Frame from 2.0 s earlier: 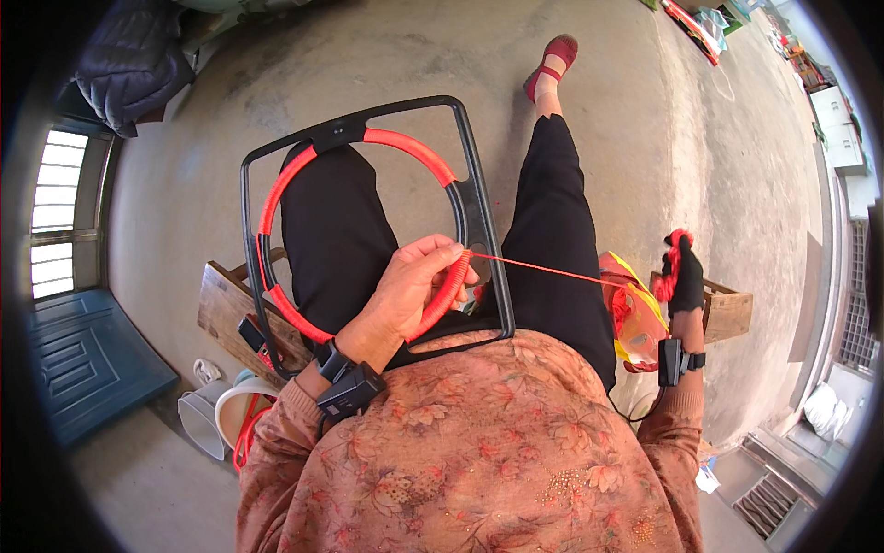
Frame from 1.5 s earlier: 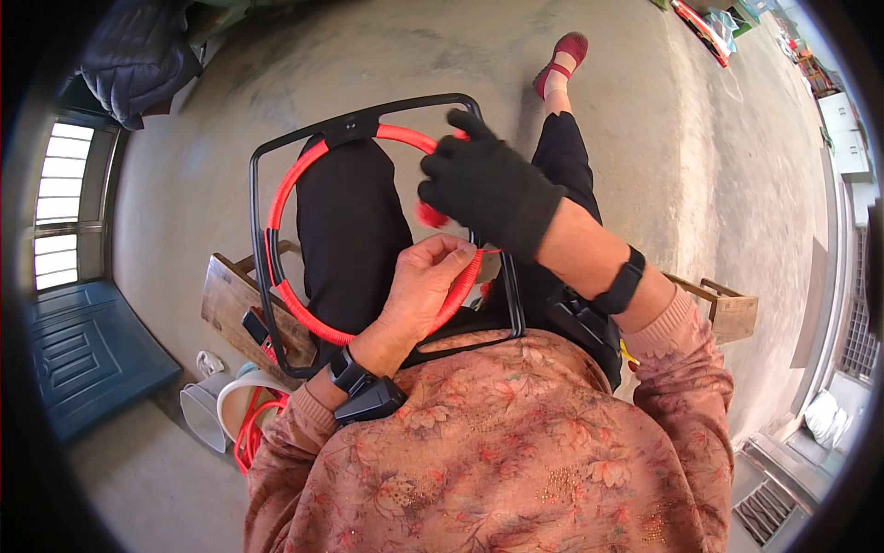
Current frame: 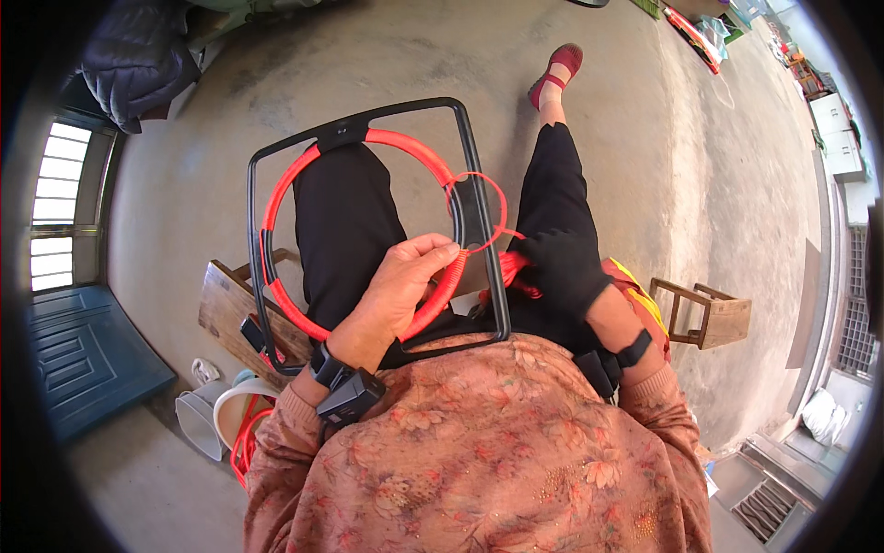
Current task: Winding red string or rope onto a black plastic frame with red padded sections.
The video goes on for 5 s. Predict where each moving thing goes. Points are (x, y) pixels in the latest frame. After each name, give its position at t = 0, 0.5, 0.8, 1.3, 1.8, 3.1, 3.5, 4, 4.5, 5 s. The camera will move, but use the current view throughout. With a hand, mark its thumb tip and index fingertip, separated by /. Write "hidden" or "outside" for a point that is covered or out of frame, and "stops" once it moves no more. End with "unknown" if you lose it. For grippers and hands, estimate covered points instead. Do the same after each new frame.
bundle of red string: (514, 270) (723, 254) (687, 228) (458, 242) (441, 232) (636, 205) (521, 250) (562, 265) (555, 257) (556, 267)
left hand: (453, 244)/(461, 254) (455, 247)/(467, 257) (453, 243)/(460, 250) (451, 247)/(462, 255) (416, 234)/(457, 248) (451, 249)/(466, 256) (450, 249)/(465, 257) (446, 242)/(464, 253) (446, 241)/(460, 254) (451, 254)/(442, 242)
right hand: (522, 268)/(518, 247) (738, 241)/(728, 236) (693, 214)/(678, 211) (472, 248)/(464, 234) (463, 222)/(447, 197) (656, 194)/(636, 183) (519, 206)/(499, 210) (598, 212)/(578, 214) (572, 203)/(566, 214) (563, 220)/(565, 238)

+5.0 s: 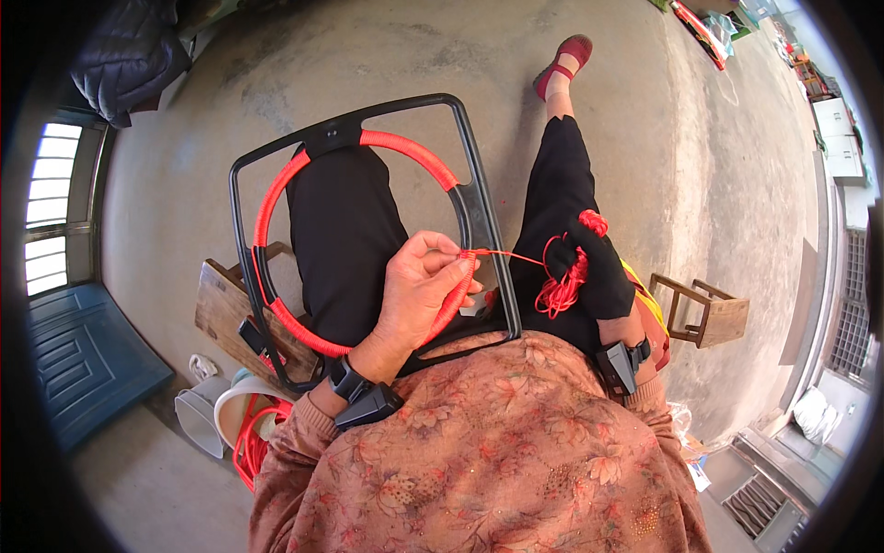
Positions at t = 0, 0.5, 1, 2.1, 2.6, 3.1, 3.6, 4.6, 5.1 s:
bundle of red string: (569, 274) (568, 273) (569, 273) (603, 276) (664, 257) (433, 214) (464, 224) (615, 271) (546, 314)
left hand: (464, 261)/(454, 248) (465, 261)/(454, 251) (466, 265)/(457, 255) (497, 268)/(494, 275) (496, 268)/(499, 275) (437, 214)/(502, 268) (428, 222)/(492, 264) (490, 260)/(496, 266) (490, 265)/(489, 271)
right hand: (578, 227)/(579, 244) (573, 226)/(574, 241) (579, 227)/(579, 241) (611, 251)/(597, 252) (695, 232)/(672, 223) (462, 227)/(438, 189) (523, 237)/(512, 222) (618, 265)/(610, 239) (609, 322)/(601, 295)

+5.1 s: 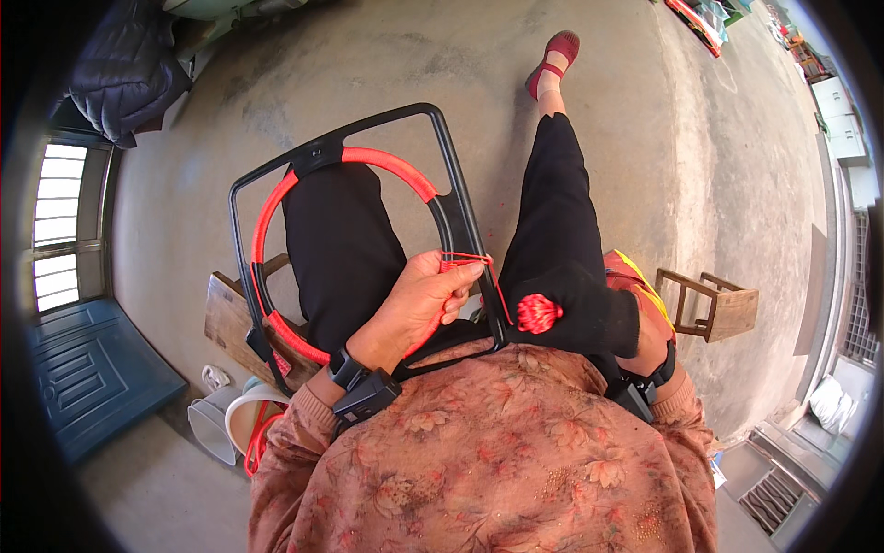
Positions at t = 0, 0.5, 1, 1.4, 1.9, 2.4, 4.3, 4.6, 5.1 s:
black plastic frame with red-wrapped ring: (359, 252) (358, 252) (353, 256) (351, 255) (350, 254) (350, 248) (352, 246) (354, 184) (392, 85)
bundle of red string: (537, 314) (512, 264) (515, 267) (513, 270) (538, 284) (520, 292) (637, 249) (727, 219) (796, 99)
left hand: (477, 266)/(477, 272) (475, 265)/(472, 267) (443, 272)/(432, 253) (444, 274)/(434, 263) (435, 252)/(437, 261) (450, 261)/(454, 268) (435, 234)/(446, 257) (390, 142)/(399, 154) (372, 68)/(413, 75)
right hand: (602, 320)/(593, 293) (487, 268)/(491, 253) (483, 269)/(489, 253) (482, 273)/(487, 258) (534, 285)/(527, 263) (502, 262)/(508, 280) (663, 197)/(639, 196) (722, 165)/(708, 149) unknown

